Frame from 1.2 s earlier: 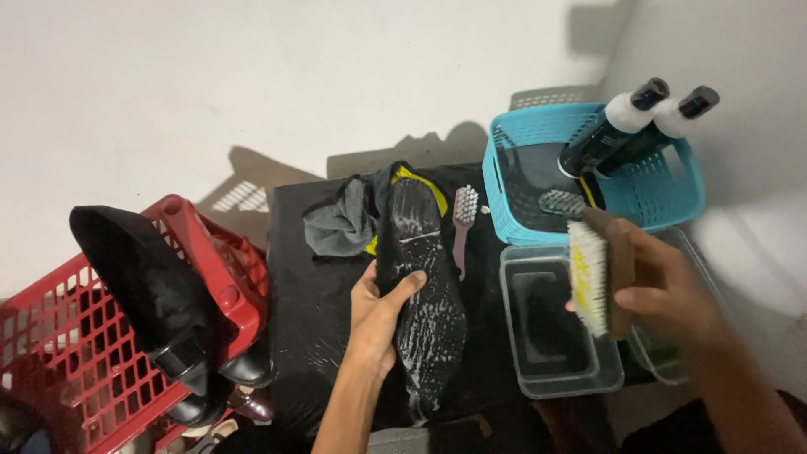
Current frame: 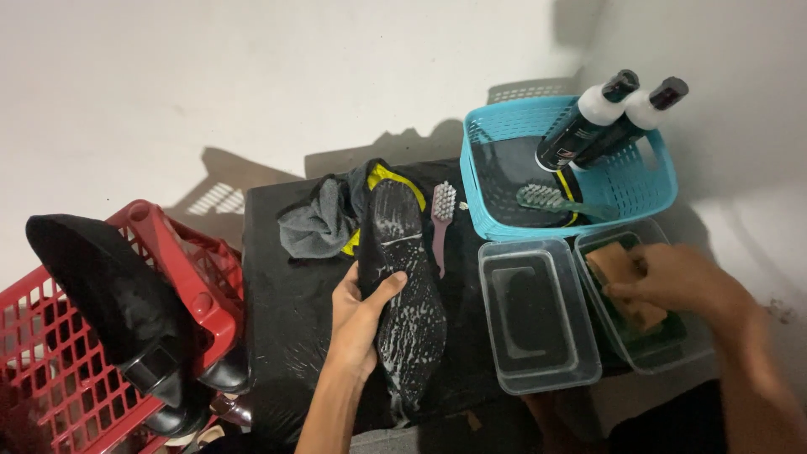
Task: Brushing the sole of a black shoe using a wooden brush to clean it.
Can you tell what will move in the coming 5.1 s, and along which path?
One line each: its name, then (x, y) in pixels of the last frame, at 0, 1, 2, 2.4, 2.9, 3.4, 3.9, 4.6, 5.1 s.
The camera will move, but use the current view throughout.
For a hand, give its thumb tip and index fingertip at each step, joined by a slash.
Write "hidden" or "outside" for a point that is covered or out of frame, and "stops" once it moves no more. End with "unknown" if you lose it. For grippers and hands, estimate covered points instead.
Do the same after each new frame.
black shoe with soapy sole: (402, 295) (406, 298) (412, 316) (413, 317) (410, 317) (408, 316) (397, 301) (402, 303) (404, 304)
wooden scrub brush: (625, 288) (623, 281) (426, 346) (441, 319) (435, 308) (442, 300) (434, 326) (414, 391) (438, 322)
left hand: (400, 280)/(395, 260) (403, 284)/(395, 262) (394, 281)/(411, 274) (394, 282)/(410, 271) (392, 284)/(406, 270) (385, 279)/(401, 268) (365, 271)/(381, 265) (373, 275)/(386, 264) (378, 278)/(391, 271)
right hand: (613, 293)/(642, 282) (625, 311)/(637, 273) (435, 370)/(411, 334) (455, 344)/(429, 311) (444, 340)/(429, 302) (449, 330)/(442, 295) (437, 350)/(434, 341) (428, 403)/(421, 382) (445, 347)/(439, 313)

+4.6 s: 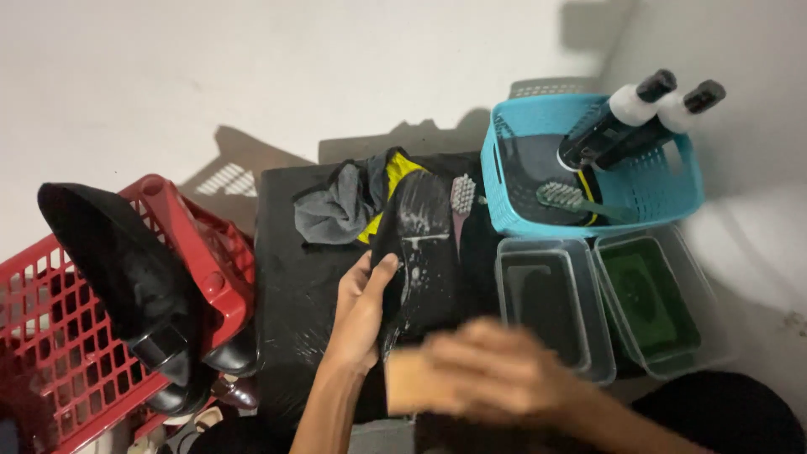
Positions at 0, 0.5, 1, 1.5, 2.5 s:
black shoe with soapy sole: (420, 293) (423, 294) (423, 301) (419, 306) (431, 315)
wooden scrub brush: (431, 381) (458, 314) (459, 315) (442, 357) (459, 292)
left hand: (392, 262)/(405, 253) (398, 265)/(411, 259) (398, 273)/(413, 259) (398, 279)/(411, 268) (410, 281)/(429, 266)
right hand: (445, 394)/(439, 373) (463, 339)/(461, 305) (464, 339)/(465, 302) (450, 375)/(438, 344) (463, 317)/(459, 289)

